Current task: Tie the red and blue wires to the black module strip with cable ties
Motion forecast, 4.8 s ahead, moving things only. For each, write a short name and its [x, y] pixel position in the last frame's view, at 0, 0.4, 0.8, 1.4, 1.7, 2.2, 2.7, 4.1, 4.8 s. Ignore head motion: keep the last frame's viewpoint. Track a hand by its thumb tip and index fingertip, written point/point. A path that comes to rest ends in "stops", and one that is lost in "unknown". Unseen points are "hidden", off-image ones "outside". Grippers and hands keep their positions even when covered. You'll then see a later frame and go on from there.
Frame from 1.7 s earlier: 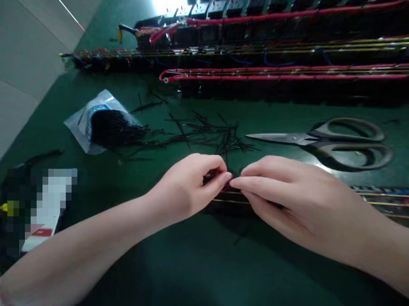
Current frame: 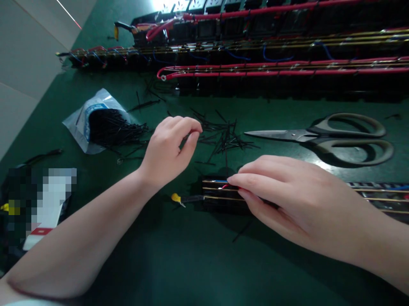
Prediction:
black cable tie: hidden hidden hidden hidden [215, 153] [210, 143] [210, 141] hidden hidden
left hand: [195, 131]/[201, 135] [202, 144]/[206, 144] [201, 142]/[204, 147] [208, 148]/[211, 149] [209, 148]/[210, 154] [202, 140]/[206, 144] [206, 141]/[207, 145] [224, 188]/[237, 199] [233, 186]/[245, 194]
right hand: [244, 185]/[233, 189] [244, 185]/[232, 188] [243, 184]/[230, 186] [242, 186]/[231, 189] [242, 184]/[231, 187] [243, 186]/[230, 187] [242, 186]/[230, 188] [248, 185]/[238, 187] [245, 188]/[239, 195]

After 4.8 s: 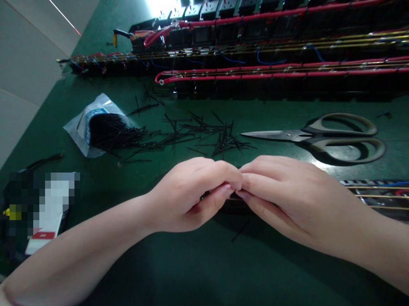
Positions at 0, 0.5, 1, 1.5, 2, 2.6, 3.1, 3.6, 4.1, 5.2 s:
left hand: [230, 187]/[241, 194] [230, 186]/[241, 192] [230, 186]/[238, 195] [229, 185]/[238, 195] [229, 186]/[238, 193] [228, 185]/[237, 193] [229, 185]/[236, 193] [228, 186]/[236, 194] [230, 185]/[239, 191] [224, 180]/[233, 186]
right hand: [242, 188]/[237, 195] [248, 182]/[244, 193] [248, 181]/[236, 189] [248, 182]/[236, 190] [248, 182]/[237, 190] [248, 182]/[237, 189] [247, 183]/[236, 190] [246, 184]/[235, 191] [246, 183]/[238, 187] [248, 172]/[247, 172]

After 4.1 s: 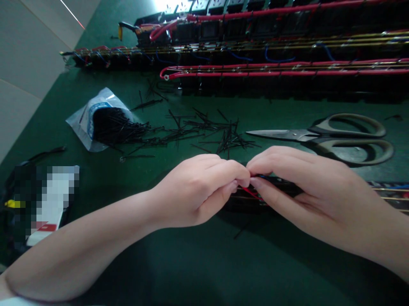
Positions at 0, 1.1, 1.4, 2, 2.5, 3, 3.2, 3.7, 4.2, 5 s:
black module strip with red and blue wires: [302, 195] [302, 195] [302, 195] [302, 195] [302, 195] [302, 195] [302, 195] [307, 198] [293, 198] [290, 203]
black cable tie: hidden [251, 167] [253, 165] [256, 171] [254, 173] [255, 173] [256, 173] [269, 170] [279, 166] [247, 203]
left hand: [235, 182]/[245, 188] [230, 177]/[240, 183] [232, 176]/[244, 179] [236, 181]/[241, 181] [233, 176]/[240, 180] [249, 192]/[241, 180] [254, 209]/[245, 176] [236, 188]/[238, 177] [240, 191]/[224, 181] [233, 187]/[232, 177]
right hand: [252, 181]/[243, 185] [256, 169]/[254, 170] [263, 167]/[262, 166] [260, 165]/[262, 166] [256, 170]/[257, 168] [255, 170]/[257, 172] [255, 172]/[259, 175] [273, 163]/[272, 168] [284, 156]/[288, 165] [258, 196]/[266, 219]

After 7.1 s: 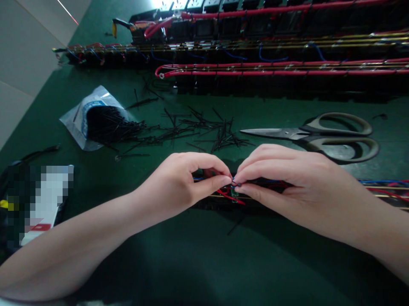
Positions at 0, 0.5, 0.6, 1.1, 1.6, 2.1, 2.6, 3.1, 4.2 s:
black cable tie: [233, 181] [234, 181] [234, 181] [238, 181] [239, 179] [237, 180] [237, 176] [236, 178] [229, 170]
left hand: [228, 178]/[230, 183] [223, 174]/[234, 182] [224, 173]/[232, 182] [227, 174]/[236, 180] [225, 175]/[236, 179] [224, 175]/[235, 180] [224, 176]/[233, 180] [228, 177]/[232, 180] [217, 168]/[222, 176]
right hand: [240, 182]/[233, 187] [240, 181]/[235, 185] [239, 181]/[234, 185] [240, 177]/[240, 185] [243, 177]/[245, 185] [245, 177]/[238, 187] [245, 183]/[247, 193] [245, 174]/[249, 187] [233, 202]/[211, 162]

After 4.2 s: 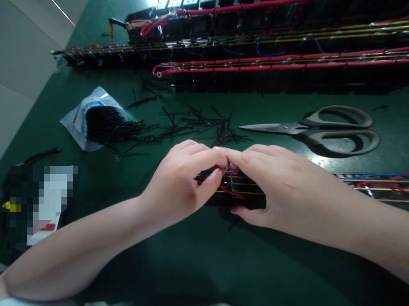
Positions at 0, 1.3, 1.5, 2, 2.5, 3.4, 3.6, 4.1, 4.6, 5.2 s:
black cable tie: [228, 166] [227, 167] [227, 167] [230, 170] [233, 174] [233, 175] [233, 175] [236, 169] [239, 162] [236, 165]
left hand: [216, 165]/[221, 172] [215, 167]/[223, 173] [214, 167]/[222, 173] [221, 167]/[229, 172] [227, 172]/[230, 177] [238, 191]/[242, 193] [232, 187]/[240, 194] [232, 178]/[237, 178] [223, 169]/[230, 172] [225, 170]/[232, 171]
right hand: [233, 198]/[210, 159] [234, 200]/[211, 166] [234, 197]/[212, 167] [235, 183]/[218, 171] [236, 177]/[228, 181] [236, 178]/[229, 180] [237, 176]/[233, 179] [235, 175]/[233, 183] [236, 165]/[237, 182] [236, 164]/[235, 175]

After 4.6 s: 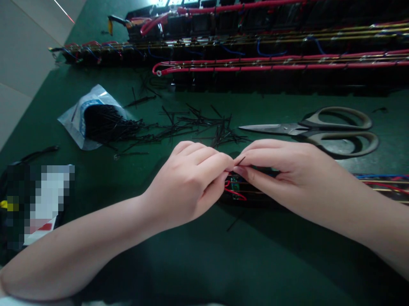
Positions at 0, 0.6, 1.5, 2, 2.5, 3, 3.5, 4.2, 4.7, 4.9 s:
black cable tie: [239, 162] [235, 165] [242, 162] [243, 159] [237, 166] [231, 161] [231, 161] [230, 161] [230, 158] [231, 157]
left hand: [223, 169]/[229, 173] [224, 170]/[232, 172] [225, 173]/[231, 177] [226, 174]/[234, 177] [225, 172]/[234, 168] [224, 170]/[228, 172] [225, 170]/[228, 174] [232, 193]/[227, 173] stops
right hand: [236, 166]/[236, 183] [235, 164]/[235, 176] [237, 163]/[241, 176] [233, 159]/[237, 171] [240, 163]/[238, 172] [241, 169]/[233, 179] [238, 170]/[234, 180] [240, 177]/[235, 181] [234, 168]/[231, 174] [235, 164]/[227, 169]

